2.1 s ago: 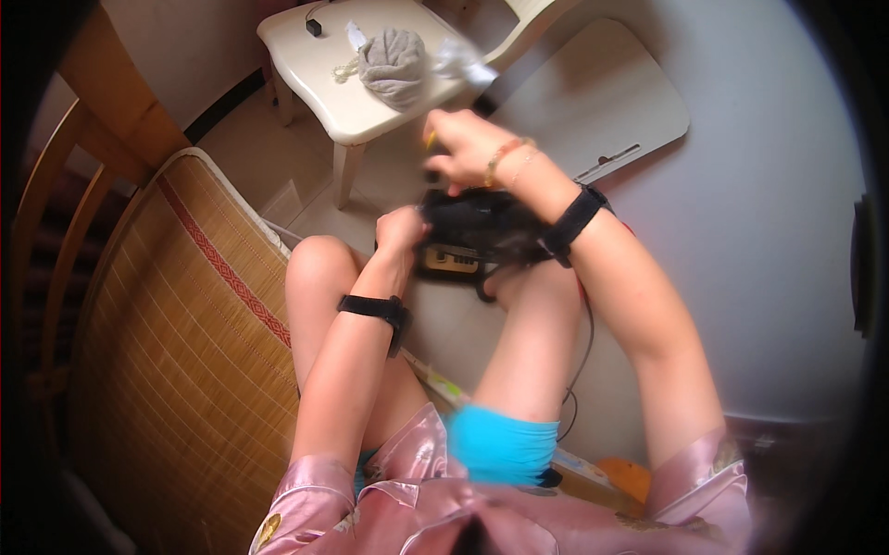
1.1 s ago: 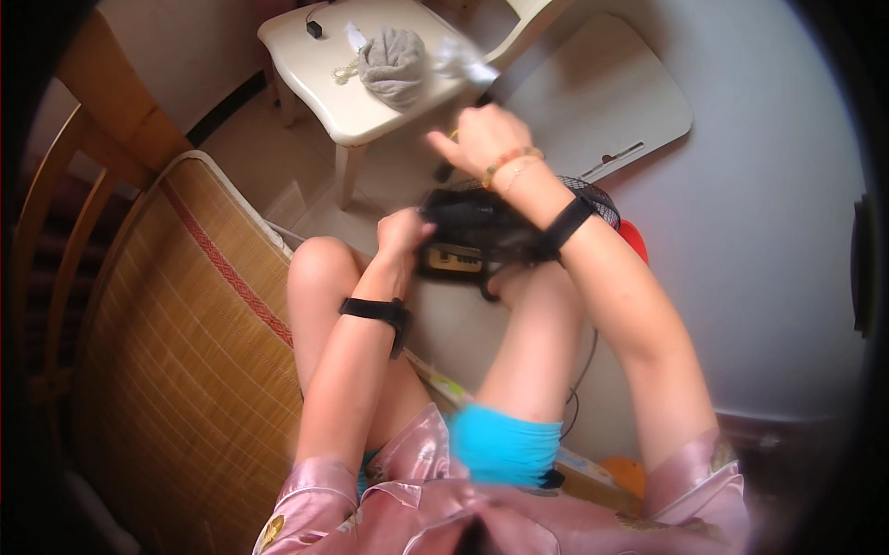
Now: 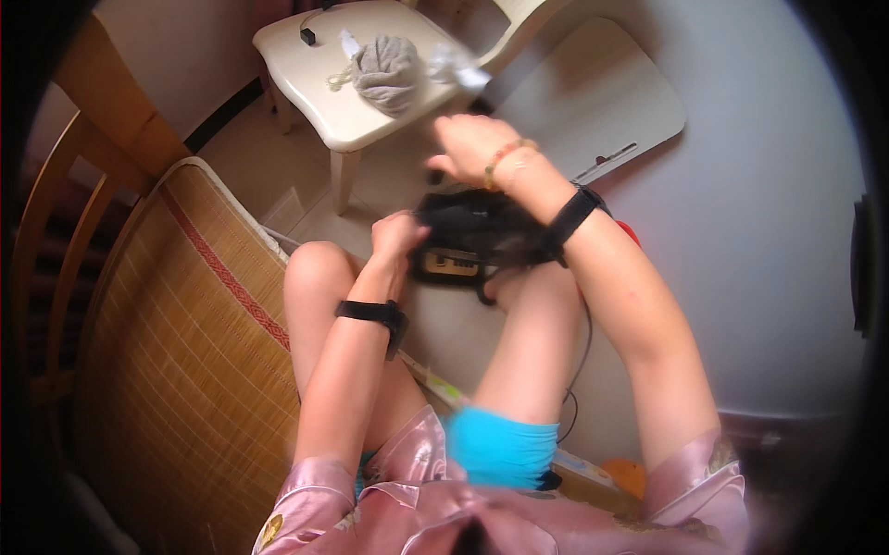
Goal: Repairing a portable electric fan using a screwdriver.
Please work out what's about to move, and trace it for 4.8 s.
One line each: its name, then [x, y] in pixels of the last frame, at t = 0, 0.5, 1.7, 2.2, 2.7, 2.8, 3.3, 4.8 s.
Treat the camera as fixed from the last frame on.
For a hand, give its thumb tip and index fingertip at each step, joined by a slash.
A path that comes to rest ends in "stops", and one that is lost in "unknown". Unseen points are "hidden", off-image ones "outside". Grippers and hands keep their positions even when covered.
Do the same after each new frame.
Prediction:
black electric fan with blue blades: [476, 232] [470, 231] [470, 229] [494, 226] [529, 225] [539, 231] [550, 243] [505, 226]
yellow and black screwdriver: [436, 175] hidden [455, 143] [622, 188] [625, 238] [619, 256] [610, 259] [511, 269]
left hand: [410, 228]/[412, 213] [408, 228]/[410, 212] [406, 228]/[409, 210] [409, 226]/[413, 210] [454, 212]/[465, 186] [503, 217]/[518, 182] [534, 230]/[558, 175] [531, 237]/[570, 181]
right hand: [432, 163]/[447, 144] [428, 161]/[447, 152] [465, 130]/[487, 132] [640, 217]/[645, 207] [612, 239]/[613, 230] [602, 248]/[605, 240] [605, 249]/[602, 243] [508, 257]/[503, 253]

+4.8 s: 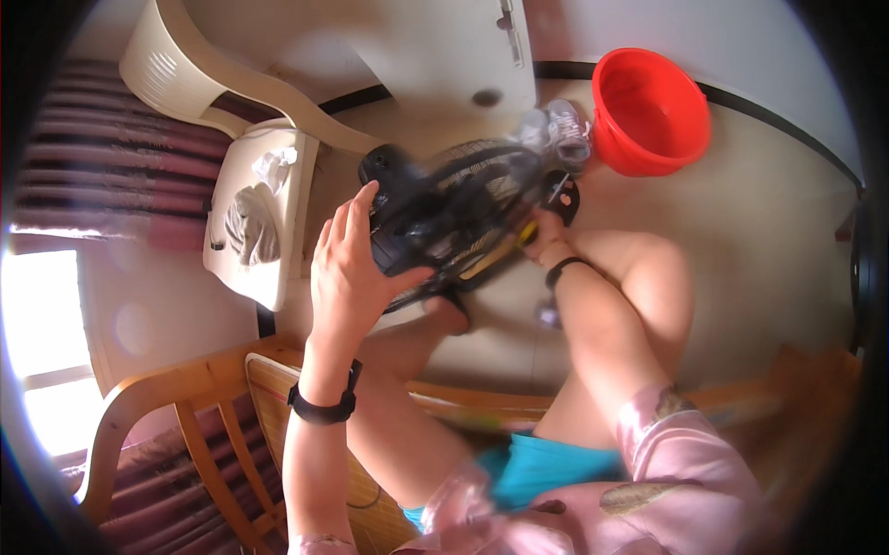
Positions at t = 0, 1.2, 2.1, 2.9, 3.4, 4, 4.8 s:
black electric fan with blue blades: [451, 222] [431, 232] [412, 227] [433, 211] [431, 210] [440, 221] [459, 230]
yellow and black screwdriver: [542, 215] [512, 256] [499, 244] [505, 248] [531, 230] [538, 229] hidden
left hand: [418, 269]/[379, 184] [367, 287]/[322, 191] [349, 281]/[296, 190] [414, 244]/[354, 160] [409, 259]/[366, 167] [413, 268]/[364, 185] [435, 253]/[379, 180]
right hand: [528, 206]/[520, 206] [507, 230]/[501, 220] [484, 239]/[480, 242] [500, 217]/[495, 213] [525, 209]/[521, 201] [530, 211]/[528, 202] [615, 268]/[602, 254]

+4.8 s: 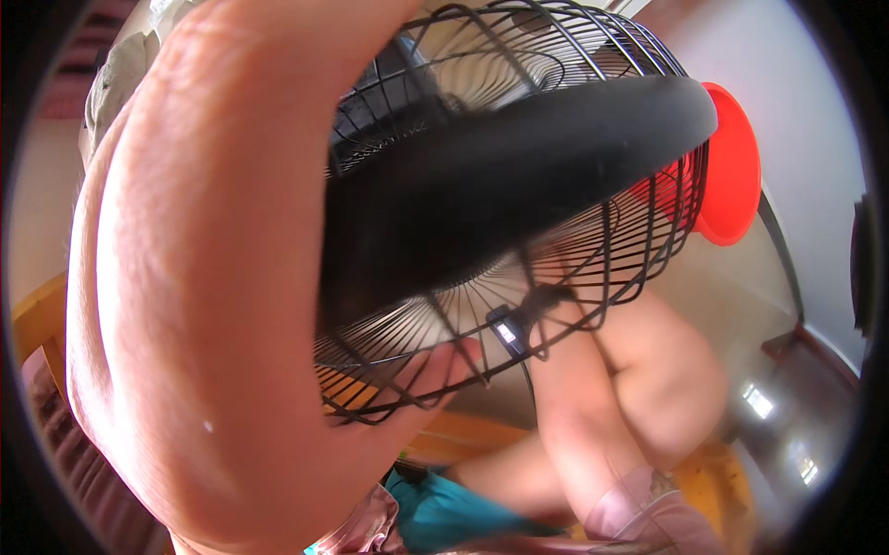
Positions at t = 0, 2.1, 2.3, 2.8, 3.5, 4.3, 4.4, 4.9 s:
black electric fan with blue blades: [479, 208] [389, 259] [389, 259] [366, 286] [340, 371] [400, 466] [417, 487] [463, 451]
yellow and black screwdriver: hidden [714, 206] [656, 182] [713, 119] [752, 141] [732, 140] [715, 131] [641, 93]
grey cloth rag: [118, 83] [118, 83] [118, 83] [118, 83] [132, 86] hidden hidden [630, 105]
left hand: [434, 256]/[428, 15] [200, 362]/[192, 329] [222, 377]/[190, 316] [204, 360]/[194, 320] [166, 132]/[119, 105] unknown
right hand: [622, 319]/[609, 290] [721, 158]/[678, 159] [668, 141]/[647, 149] [711, 109]/[677, 106] [722, 64]/[681, 129] [708, 78]/[665, 119] [700, 76]/[660, 93] [602, 84]/[610, 64]

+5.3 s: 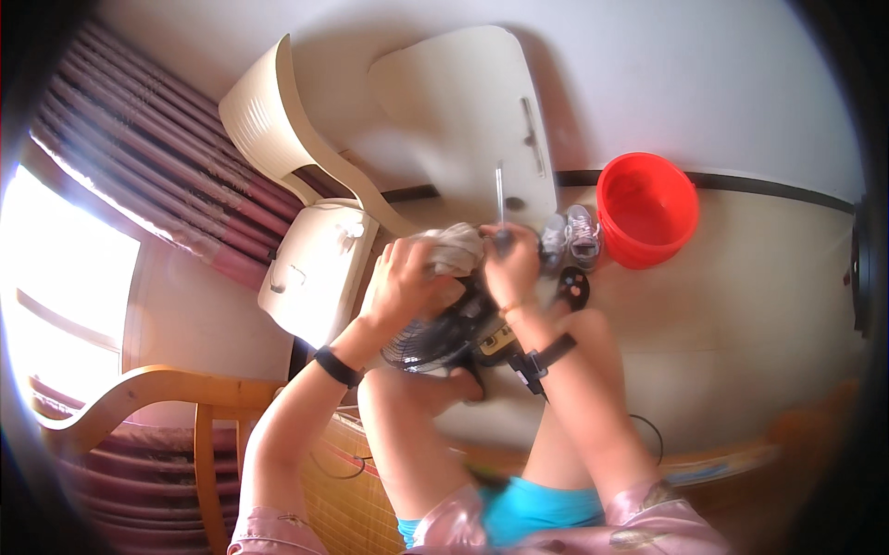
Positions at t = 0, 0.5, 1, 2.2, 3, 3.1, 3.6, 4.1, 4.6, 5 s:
black electric fan with blue blades: [447, 326] [438, 323] [438, 323] [462, 305] [461, 297] [443, 294] [351, 271] [251, 270] [227, 262] [237, 233]
yellow and black screwdriver: [501, 233] [505, 229] [546, 180] [606, 208] [609, 210] [608, 208] [569, 222] [529, 233] [469, 294] [424, 339]
grey cloth rag: [447, 253] [296, 233] [483, 235] [559, 214] [563, 216] [557, 217] [520, 237] [476, 263] [444, 318] [412, 314]
left hand: [444, 277]/[434, 236] [274, 228]/[280, 217] [462, 232]/[452, 203] [411, 276]/[397, 271] [376, 250]/[362, 250] [351, 244]/[338, 246] [212, 199]/[208, 211] [117, 202]/[116, 224] [92, 202]/[94, 209] [117, 166]/[117, 179]
right hand: [491, 240]/[490, 230] [487, 231]/[498, 214] [493, 238]/[478, 227] [575, 198]/[554, 185] [578, 204]/[553, 187] [569, 206]/[540, 190] [537, 219]/[516, 213] [493, 245]/[478, 243] [460, 282]/[453, 295] [404, 305]/[405, 315]

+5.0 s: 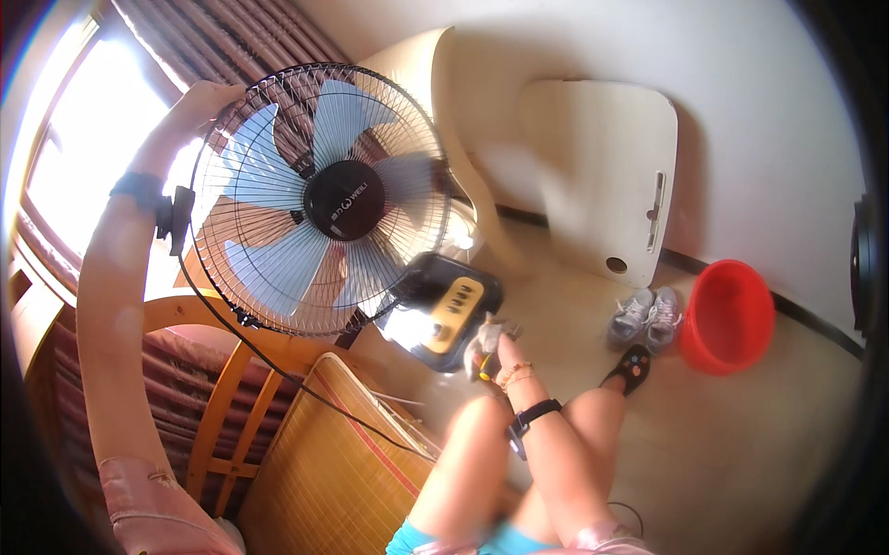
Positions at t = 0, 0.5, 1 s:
yellow and black screwdriver: [485, 368] [437, 348] [441, 345]
grey cloth rag: [486, 344] [442, 326] [441, 319]
left hand: [233, 103]/[231, 115] [218, 129]/[236, 111] [292, 172]/[247, 110]
right hand: [479, 330]/[477, 340] [443, 315]/[432, 317] [444, 310]/[431, 314]

